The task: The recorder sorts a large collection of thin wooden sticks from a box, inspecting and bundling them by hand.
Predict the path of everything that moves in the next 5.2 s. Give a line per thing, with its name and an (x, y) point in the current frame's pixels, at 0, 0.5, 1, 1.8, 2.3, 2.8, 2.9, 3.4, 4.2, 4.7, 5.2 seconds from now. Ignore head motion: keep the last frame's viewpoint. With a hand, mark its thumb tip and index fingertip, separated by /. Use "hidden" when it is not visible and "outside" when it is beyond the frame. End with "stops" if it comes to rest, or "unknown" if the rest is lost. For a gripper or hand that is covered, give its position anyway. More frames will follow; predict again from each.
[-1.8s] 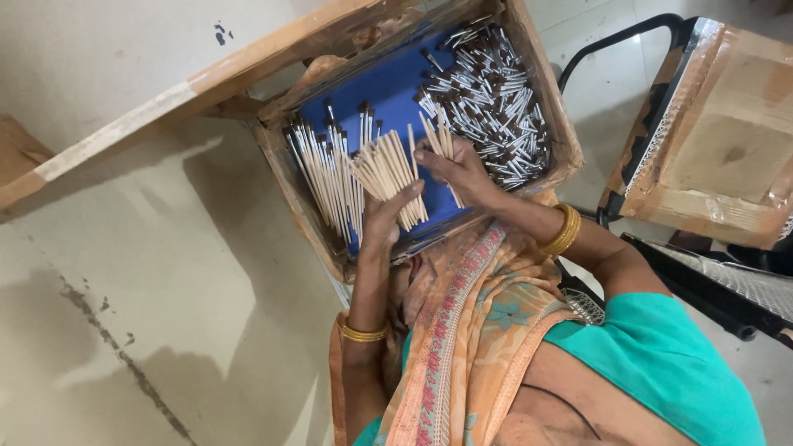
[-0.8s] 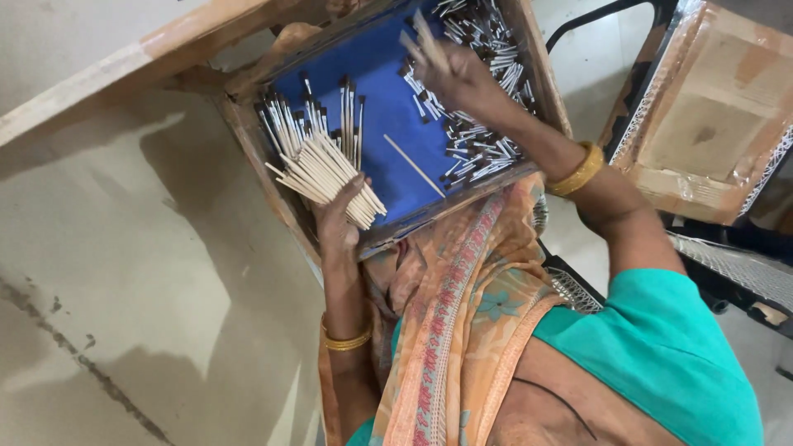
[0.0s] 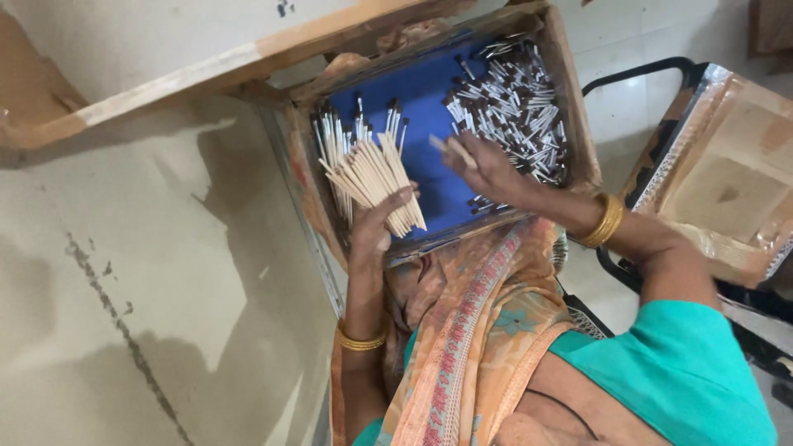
large bundle of wooden sticks: (378, 182) (396, 175) (393, 179) (401, 180) (401, 181) (408, 184) (408, 185) (410, 186) (400, 181) (406, 186) (410, 190)
bundle of wooden sticks: (457, 152) (466, 195) (468, 196) (458, 203) (472, 204) (463, 173) (467, 164) (466, 167) (469, 205) (463, 169) (470, 170)
left hand: (407, 193)/(399, 172) (416, 186)/(410, 171) (421, 187)/(410, 170) (425, 188)/(417, 172) (424, 191)/(420, 176) (434, 193)/(424, 172) (433, 192)/(422, 172) (437, 193)/(425, 169) (422, 189)/(414, 174) (433, 192)/(424, 172) (435, 193)/(425, 176)
right hand: (447, 160)/(446, 145) (452, 198)/(423, 193) (447, 196)/(427, 193) (454, 195)/(436, 187) (455, 203)/(434, 198) (436, 180)/(441, 179) (443, 167)/(442, 168) (439, 176)/(439, 174) (456, 216)/(436, 206) (434, 179)/(438, 176) (451, 176)/(450, 176)

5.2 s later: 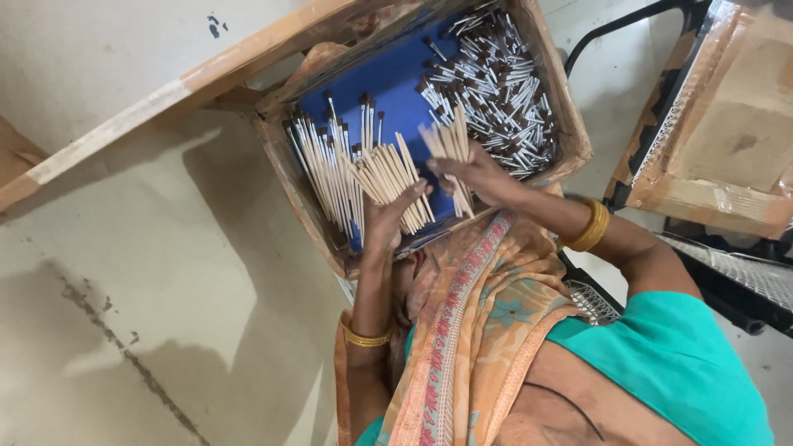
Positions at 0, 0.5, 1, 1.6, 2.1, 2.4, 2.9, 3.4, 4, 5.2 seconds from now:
bundle of wooden sticks: (454, 157) (448, 186) (454, 195) (445, 161) (442, 155) (460, 161) (448, 156) (456, 161) (449, 207) (453, 209)
left hand: (420, 184)/(409, 167) (412, 186)/(402, 169) (410, 187)/(404, 173) (429, 187)/(413, 168) (425, 190)/(412, 172) (419, 190)/(400, 172) (425, 188)/(415, 172) (427, 194)/(422, 181) (411, 193)/(390, 182) (418, 193)/(409, 181)
right hand: (434, 166)/(434, 165) (435, 206)/(429, 186) (454, 212)/(422, 200) (419, 178)/(421, 165) (428, 169)/(434, 172) (445, 178)/(449, 175) (428, 173)/(428, 165) (432, 177)/(433, 172) (455, 247)/(419, 202) (455, 197)/(425, 206)

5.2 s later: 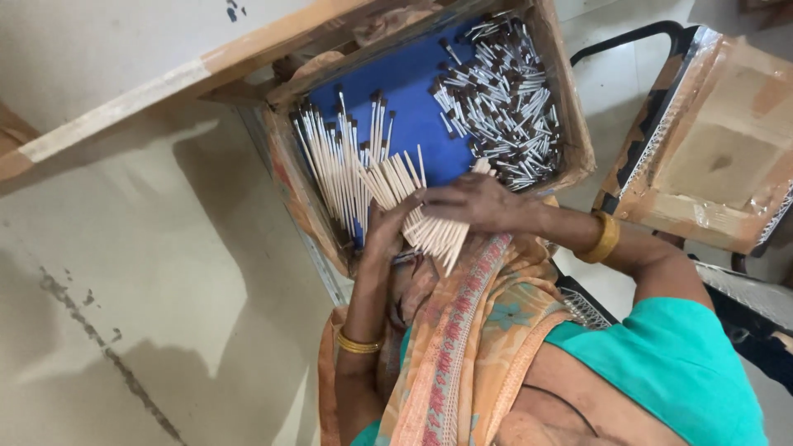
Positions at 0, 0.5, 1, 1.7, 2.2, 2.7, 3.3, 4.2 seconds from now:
bundle of wooden sticks: (454, 213) (465, 149) (452, 212) (458, 185) (449, 171) (462, 170) (438, 178) (447, 215)
left hand: (419, 196)/(409, 183) (421, 195)/(418, 180) (420, 196)/(417, 186) (415, 200)/(413, 185) (422, 196)/(411, 181) (413, 202)/(414, 184) (424, 211)/(420, 185) (417, 214)/(424, 193)
right hand: (456, 202)/(426, 208) (446, 167)/(441, 155) (463, 227)/(433, 215) (454, 202)/(448, 185) (430, 189)/(434, 183) (449, 187)/(445, 170) (433, 193)/(431, 173) (450, 213)/(425, 205)

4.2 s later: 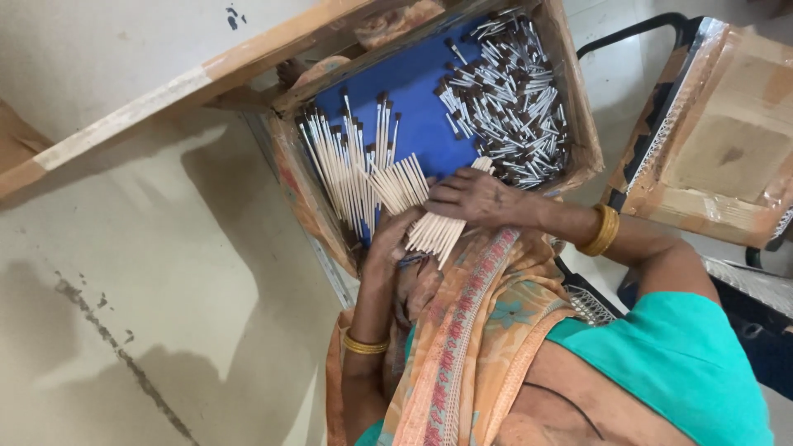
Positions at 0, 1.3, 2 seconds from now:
bundle of wooden sticks: (450, 212) (451, 217) (443, 172)
right hand: (453, 210)/(427, 201) (454, 219)/(436, 212) (433, 193)/(434, 181)

